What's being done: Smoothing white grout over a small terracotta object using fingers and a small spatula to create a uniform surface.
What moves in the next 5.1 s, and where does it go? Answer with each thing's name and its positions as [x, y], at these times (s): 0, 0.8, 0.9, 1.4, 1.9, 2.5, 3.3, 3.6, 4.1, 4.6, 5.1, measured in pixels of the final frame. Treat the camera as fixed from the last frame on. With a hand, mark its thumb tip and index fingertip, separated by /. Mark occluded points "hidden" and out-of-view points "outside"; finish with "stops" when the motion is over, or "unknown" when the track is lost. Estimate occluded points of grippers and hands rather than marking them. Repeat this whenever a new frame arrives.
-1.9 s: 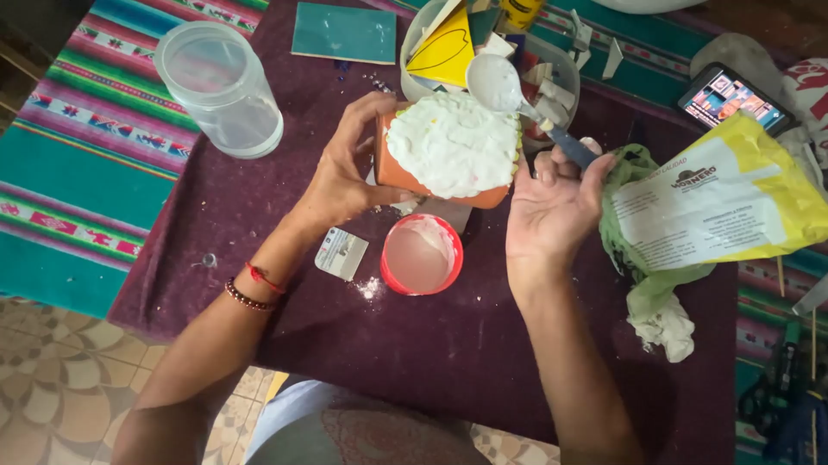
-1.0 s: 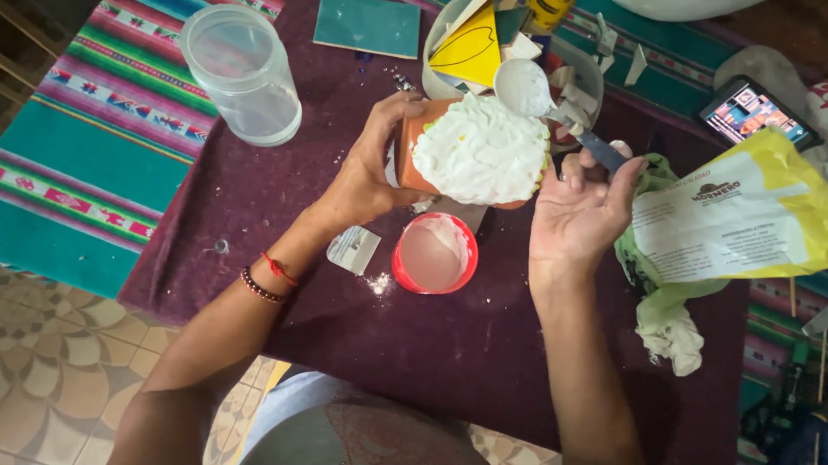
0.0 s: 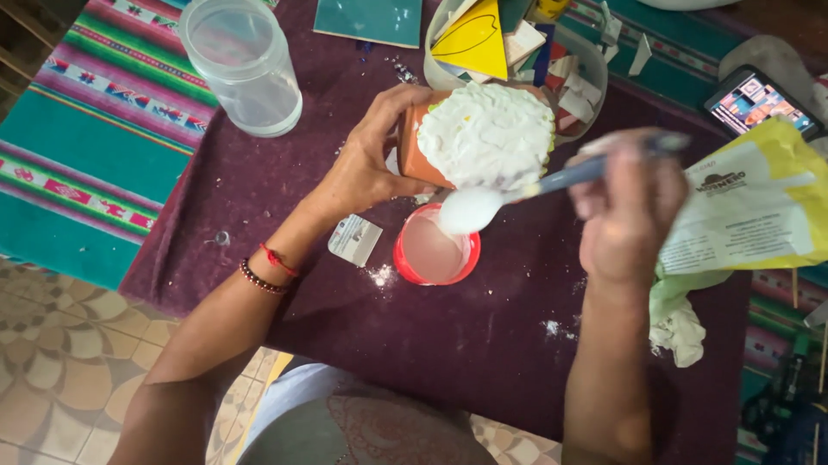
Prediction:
terracotta pot coated with white grout: [476, 139] [472, 138] [471, 138] [463, 131] [459, 118] [455, 127] stops
blue-handled spoon: [543, 186] [465, 223] stops
left hand: [439, 195]/[429, 96] [427, 184]/[430, 92] [436, 182]/[410, 71] [429, 178]/[401, 74] [429, 165]/[420, 92] [436, 171]/[419, 95] [440, 172]/[421, 97] [437, 173]/[424, 99] [434, 171]/[423, 84] [433, 172]/[423, 80] [435, 177]/[427, 92]
right hand: [620, 146]/[593, 162] [465, 200]/[485, 144] [462, 197]/[471, 149] [493, 132]/[462, 107] [455, 156]/[425, 124] [471, 144]/[437, 126] [486, 116]/[453, 108] [473, 119]/[451, 93] [472, 126]/[452, 94] [469, 155]/[437, 122] [468, 161]/[448, 116]

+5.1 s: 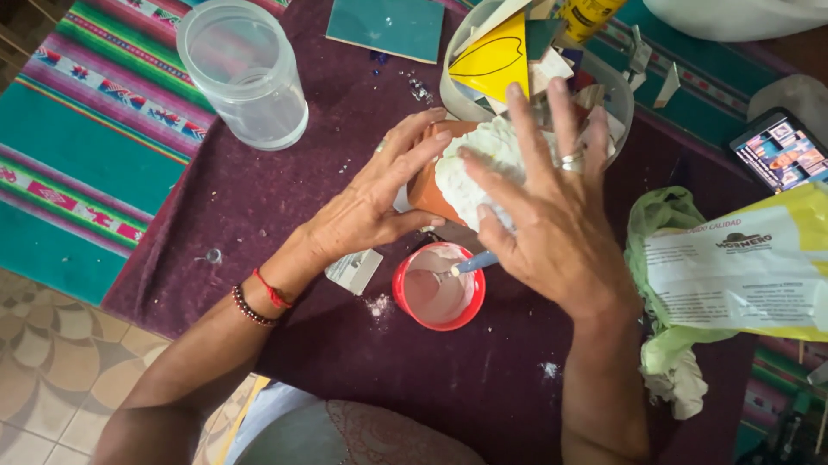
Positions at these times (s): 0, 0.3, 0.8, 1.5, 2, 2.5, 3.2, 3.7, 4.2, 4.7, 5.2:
left hand: [444, 222]/[443, 138] [446, 225]/[434, 125] [442, 222]/[440, 128] [435, 213]/[422, 108] [436, 211]/[441, 122] [431, 210]/[451, 146] [435, 213]/[438, 116] [435, 213]/[431, 113] [435, 214]/[427, 109] stops
right hand: [481, 210]/[464, 161] [485, 196]/[461, 147] [527, 182]/[497, 152] [554, 211]/[504, 182] [562, 183]/[514, 151] [555, 203]/[509, 186] [557, 172]/[513, 149] [566, 172]/[521, 140] [578, 174]/[536, 152] [588, 193]/[534, 154] [591, 198]/[538, 160]

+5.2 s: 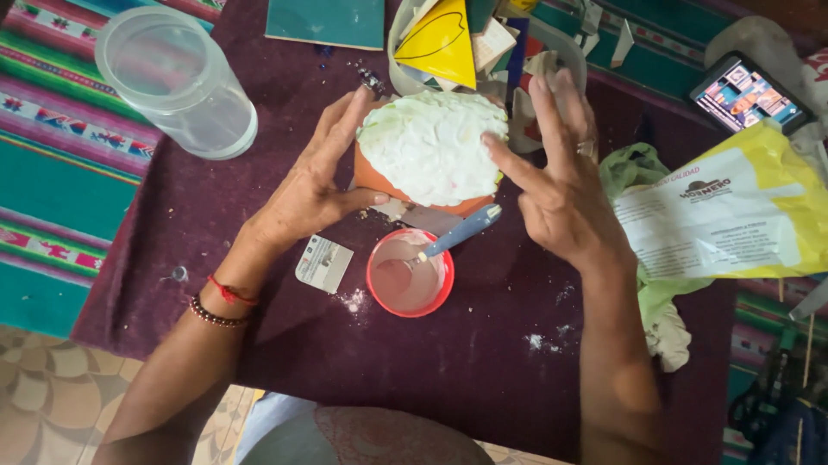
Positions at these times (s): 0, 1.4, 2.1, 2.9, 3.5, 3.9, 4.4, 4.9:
left hand: [391, 202]/[364, 90] [391, 196]/[350, 81] [393, 196]/[349, 78] [392, 196]/[350, 79] [390, 196]/[352, 83] [391, 197]/[353, 84] [390, 199]/[353, 85] [389, 201]/[371, 98]
right hand: [543, 165]/[483, 133] [478, 200]/[455, 183] [466, 220]/[450, 177] [486, 217]/[470, 158] [521, 183]/[473, 157] [551, 163]/[477, 143] [555, 146]/[479, 134] [564, 154]/[494, 112]

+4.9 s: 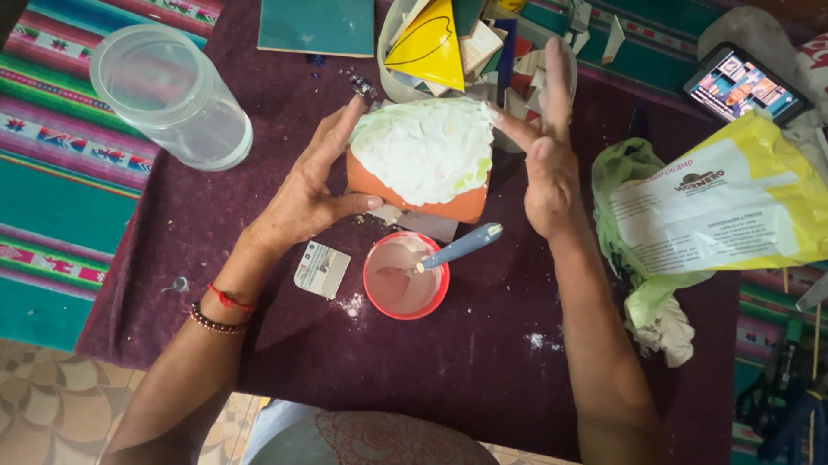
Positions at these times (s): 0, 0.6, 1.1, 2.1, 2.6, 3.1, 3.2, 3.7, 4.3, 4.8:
left hand: [382, 204]/[359, 104] [381, 203]/[359, 103] [383, 206]/[344, 94] stops
right hand: [550, 151]/[481, 112] [530, 186]/[465, 175] [527, 172]/[468, 154] [526, 153]/[490, 105] [521, 180]/[496, 130] [513, 207]/[487, 150] [521, 211]/[487, 159] [508, 183]/[482, 123] [501, 193]/[488, 143] [513, 198]/[497, 149]

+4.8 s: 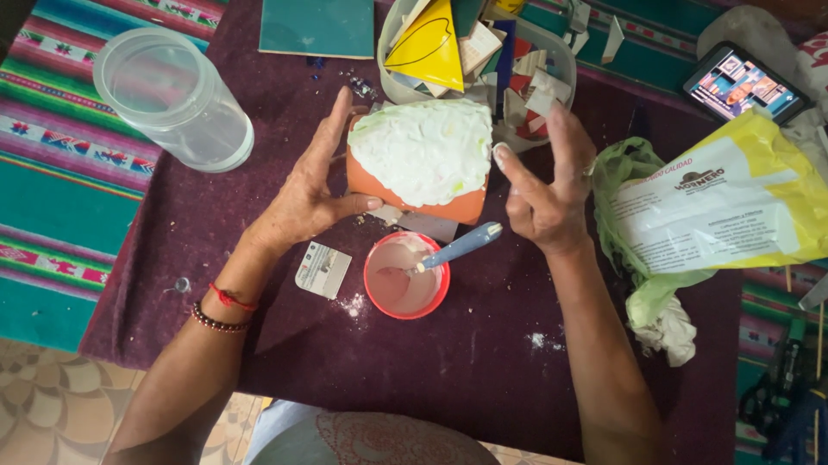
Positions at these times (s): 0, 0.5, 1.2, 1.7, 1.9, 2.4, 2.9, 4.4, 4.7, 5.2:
left hand: [382, 203]/[341, 94] [381, 203]/[340, 93] [381, 202]/[340, 92] [384, 210]/[338, 90] [384, 211]/[340, 91] [391, 210]/[352, 110] [391, 211]/[351, 100] [392, 207]/[340, 89] stops
right hand: [512, 196]/[496, 148] [523, 180]/[488, 152] [517, 193]/[486, 173] [535, 159]/[495, 139] [531, 165]/[496, 124] [539, 155]/[565, 86] [523, 157]/[553, 88] [543, 166]/[490, 139] [534, 186]/[499, 141] [506, 206]/[503, 160]

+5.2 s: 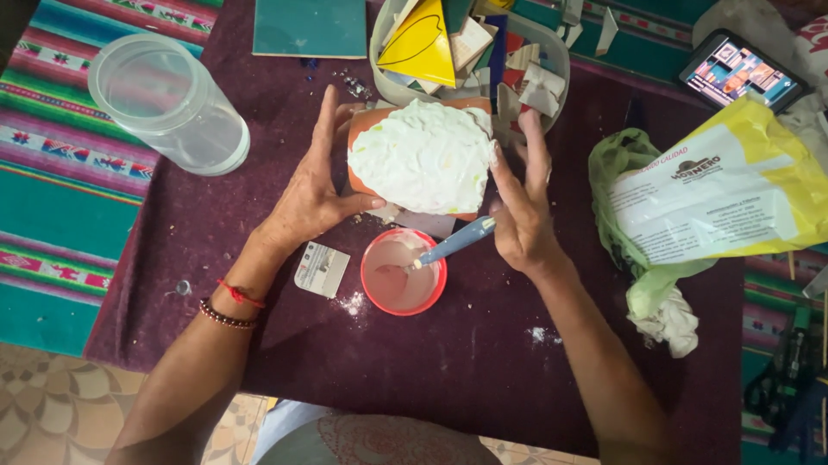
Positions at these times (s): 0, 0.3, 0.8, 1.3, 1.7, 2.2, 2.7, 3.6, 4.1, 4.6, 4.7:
left hand: [384, 205]/[327, 90] [384, 205]/[325, 90] [385, 205]/[324, 91] [385, 204]/[321, 89] [382, 205]/[316, 91] [383, 205]/[315, 90] [380, 206]/[334, 101] [393, 195]/[380, 148] [390, 193]/[378, 142] [377, 168]/[391, 150] [369, 172]/[395, 152]
right hand: [498, 200]/[492, 154] [504, 202]/[488, 166] [527, 162]/[483, 137] [536, 141]/[493, 130] [521, 153]/[471, 156] [480, 159]/[452, 162] [464, 160]/[443, 155] [461, 161]/[430, 144] [442, 167]/[424, 151] [439, 170]/[415, 146] [447, 168]/[419, 146]

